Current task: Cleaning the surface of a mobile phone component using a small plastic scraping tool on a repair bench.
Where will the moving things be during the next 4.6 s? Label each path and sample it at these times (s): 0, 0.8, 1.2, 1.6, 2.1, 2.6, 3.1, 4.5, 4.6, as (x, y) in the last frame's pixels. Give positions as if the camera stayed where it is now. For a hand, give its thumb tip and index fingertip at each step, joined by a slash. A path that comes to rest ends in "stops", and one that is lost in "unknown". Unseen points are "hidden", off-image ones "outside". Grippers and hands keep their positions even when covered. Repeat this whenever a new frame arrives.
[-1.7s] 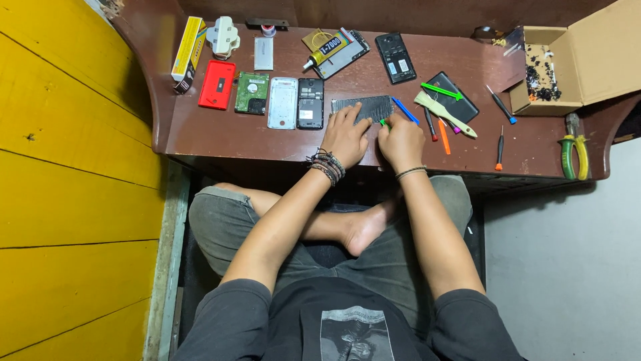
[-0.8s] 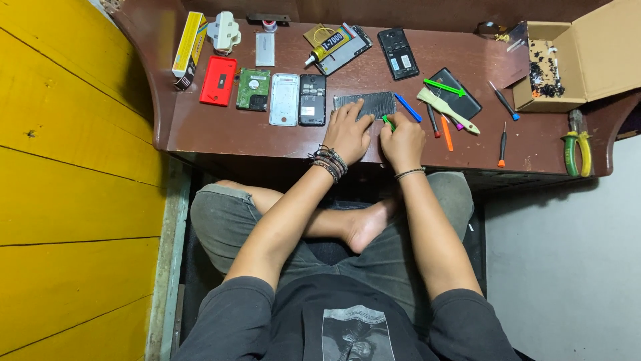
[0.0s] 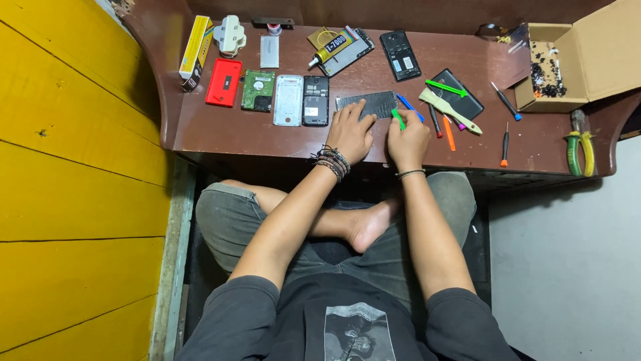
green plastic scraping tool: (399, 118) (387, 118) (390, 120) (395, 121) (389, 120) (390, 119) (389, 119) (383, 118) (382, 117)
right hand: (396, 121)/(398, 113) (388, 127)/(387, 118) (390, 128)/(391, 119) (394, 125)/(395, 117) (388, 128)/(390, 119) (389, 128)/(390, 119) (390, 126)/(391, 118) (383, 126)/(383, 117) (383, 127)/(383, 118)

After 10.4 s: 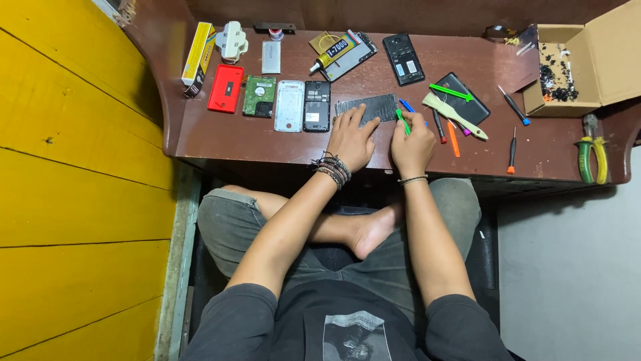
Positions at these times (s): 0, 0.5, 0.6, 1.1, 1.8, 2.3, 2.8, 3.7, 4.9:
blue plastic pry tool: (412, 110) (412, 110) (412, 110) (412, 110) (412, 110) (424, 123) (430, 133) (425, 134) (425, 134)
left hand: (372, 138)/(378, 119) (385, 117)/(388, 112) (388, 113)/(387, 113) (393, 110)/(390, 115) (394, 108)/(389, 113) (384, 106)/(374, 115) (386, 112)/(370, 123) (375, 135)/(382, 116) (382, 126)/(381, 120)

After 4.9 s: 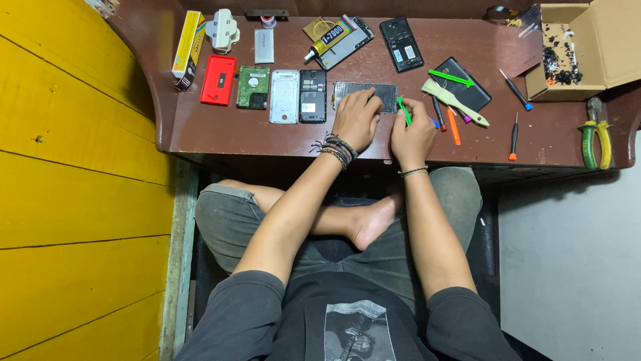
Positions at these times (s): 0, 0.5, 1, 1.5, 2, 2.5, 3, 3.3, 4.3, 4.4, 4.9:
green plastic scraping tool: (405, 110) (406, 110) (398, 106) (399, 106) (402, 106) (396, 114) (391, 111) (389, 108) stops
right hand: (401, 112)/(402, 102) (402, 111)/(402, 101) (397, 111)/(397, 99) (399, 110)/(397, 99) (402, 111)/(401, 99) (396, 115)/(395, 112) (393, 114)/(392, 110) (392, 112)/(393, 111) stops

